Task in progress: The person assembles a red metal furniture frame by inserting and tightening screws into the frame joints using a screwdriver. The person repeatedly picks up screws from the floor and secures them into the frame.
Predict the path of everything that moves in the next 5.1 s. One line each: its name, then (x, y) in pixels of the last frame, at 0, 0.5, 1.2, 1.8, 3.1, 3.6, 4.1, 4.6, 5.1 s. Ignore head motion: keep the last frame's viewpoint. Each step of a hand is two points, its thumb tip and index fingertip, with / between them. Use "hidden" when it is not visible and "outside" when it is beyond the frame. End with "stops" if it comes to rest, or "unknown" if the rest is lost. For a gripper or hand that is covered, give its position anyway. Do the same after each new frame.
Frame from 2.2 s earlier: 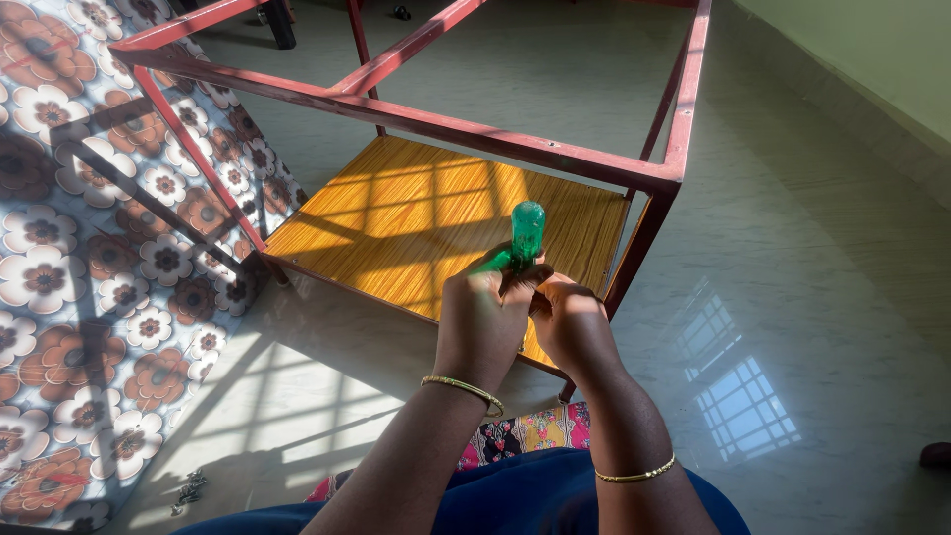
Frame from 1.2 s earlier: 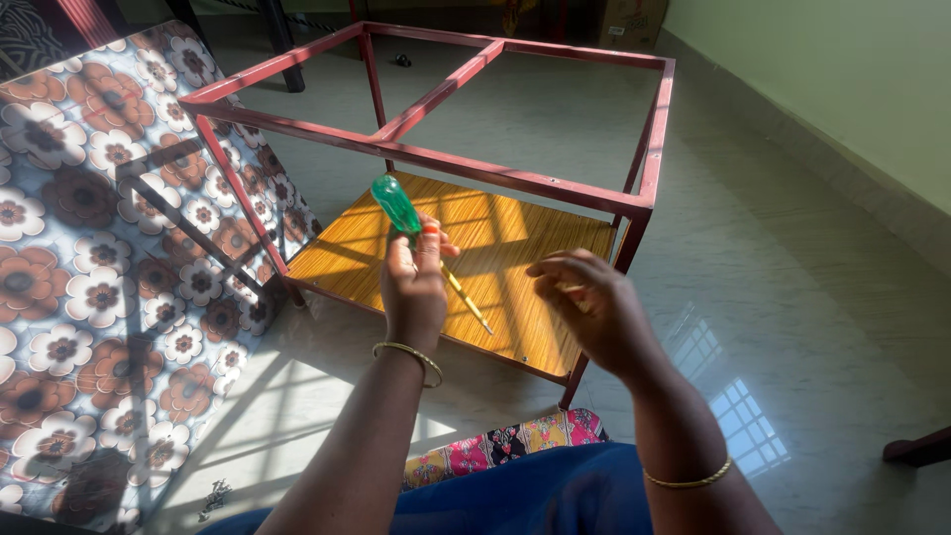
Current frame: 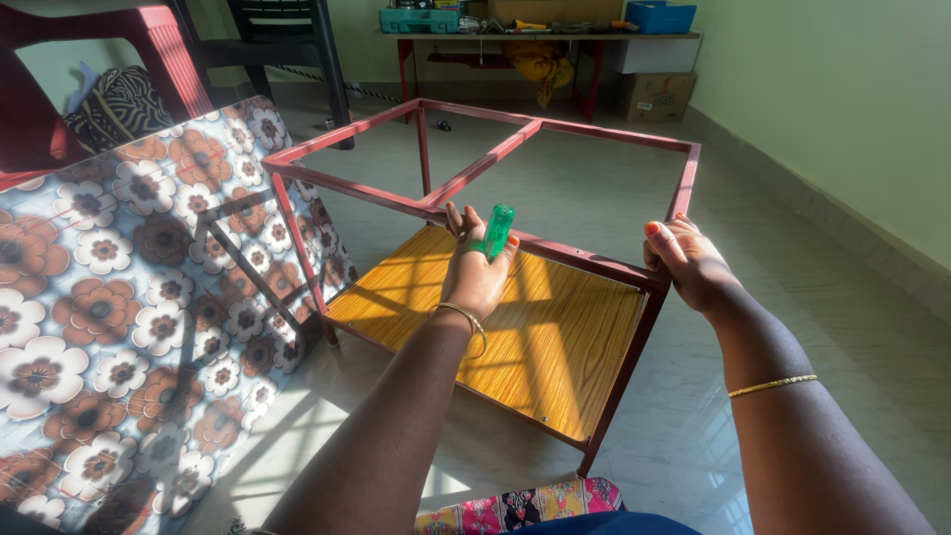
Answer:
green-handled screwdriver: (492, 253) (490, 244) (342, 288) (333, 310) (202, 353) (251, 418) (430, 386) (476, 392) (468, 391)
red metal frame with wooden shelf: (490, 256) (521, 245) (495, 256) (490, 260) (462, 251) (461, 274) stops
left hand: (516, 235)/(466, 203) (521, 227)/(497, 202) (383, 245)/(400, 243) (392, 324)/(365, 281) (241, 315)/(225, 264) (353, 360)/(354, 323) (375, 418)/(371, 414) (415, 423)/(414, 410) (241, 489)/(247, 483)
right hand: (654, 222)/(663, 266) (659, 224)/(657, 274) (455, 249)/(482, 298) (522, 275)/(533, 261) (380, 301)/(392, 257) (377, 365)/(383, 322) (541, 335)/(535, 331) (470, 390)/(470, 390) (476, 378)/(468, 379)

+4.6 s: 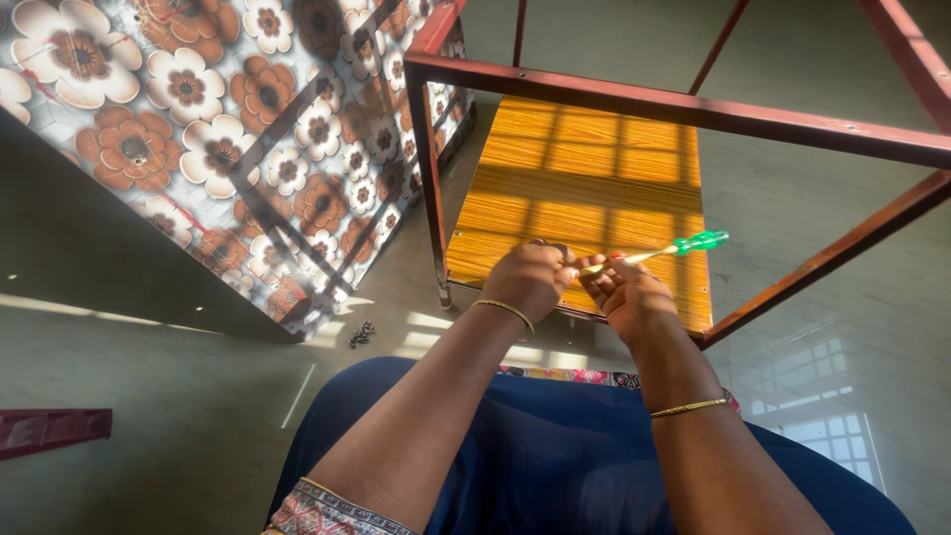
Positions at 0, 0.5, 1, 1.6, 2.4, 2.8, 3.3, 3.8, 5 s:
green-handled screwdriver: (632, 259) (607, 256) (587, 256) (592, 255) (600, 261) (605, 261) (627, 260) (658, 275) (699, 258)
left hand: (569, 274)/(565, 260) (376, 292)/(378, 287) (380, 346)/(382, 326) (379, 338)/(381, 326) (382, 341)/(377, 337) (384, 307)/(389, 311) (450, 281)/(454, 286) (517, 296)/(519, 286) (557, 303)/(553, 293)
right hand: (615, 255)/(614, 255) (620, 244)/(611, 243) (600, 244)/(592, 243) (606, 244)/(596, 242) (614, 250)/(604, 247) (620, 250)/(611, 246) (633, 250)/(627, 248) (664, 267)/(655, 268) (680, 256)/(677, 257)

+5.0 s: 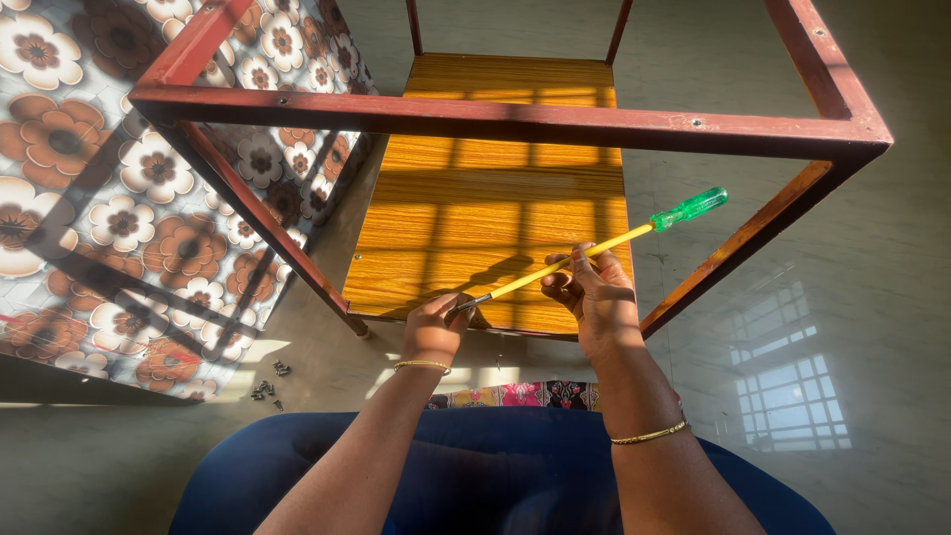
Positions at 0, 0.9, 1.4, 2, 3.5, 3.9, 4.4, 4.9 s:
green-handled screwdriver: (597, 248) (581, 258) (571, 258) (576, 256) (564, 250) (539, 250) (539, 273) (520, 258)
left hand: (470, 311)/(466, 300) (432, 345)/(442, 332) (449, 351)/(452, 348) (468, 311)/(466, 295) (424, 281)/(427, 264) (487, 291)/(475, 261) (507, 287)/(496, 276) (497, 293)/(497, 291)
right hand: (577, 250)/(575, 250) (570, 260)/(566, 258) (564, 256)/(562, 255) (569, 251)/(567, 252) (510, 278)/(503, 270) (483, 278)/(475, 278) (504, 299)/(498, 286) (504, 295)/(496, 284)

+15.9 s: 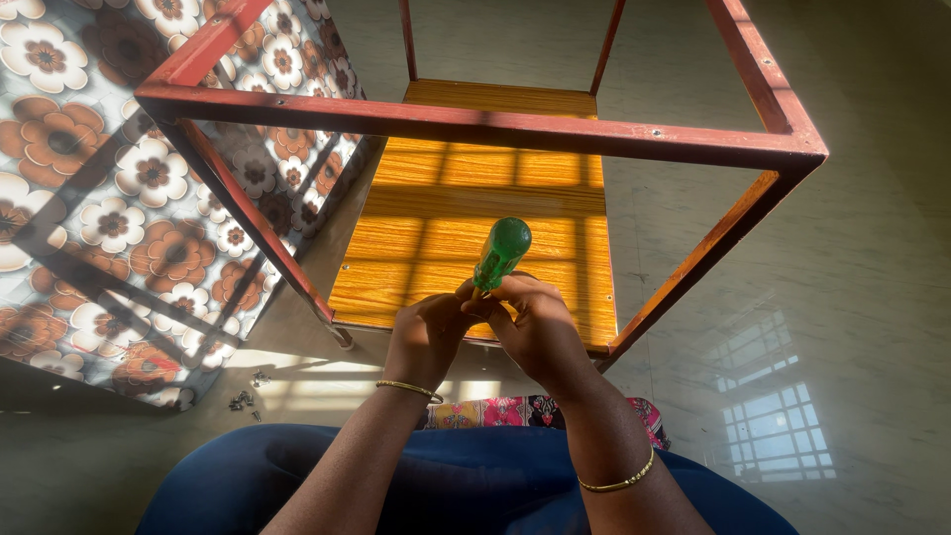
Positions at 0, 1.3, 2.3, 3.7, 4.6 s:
green-handled screwdriver: (487, 278) (485, 263) (662, 277) (748, 145) (687, 205)
red metal frame with wooden shelf: (492, 132) (492, 132) (492, 132) (502, 127) (514, 131)
left hand: (480, 308)/(472, 309) (481, 304)/(484, 296) (449, 307)/(440, 272) (401, 203)/(345, 69) (327, 137)/(317, 15)
right hand: (476, 309)/(465, 293) (473, 295)/(468, 291) (607, 282)/(606, 274) (738, 153)/(729, 149) (668, 201)/(635, 160)

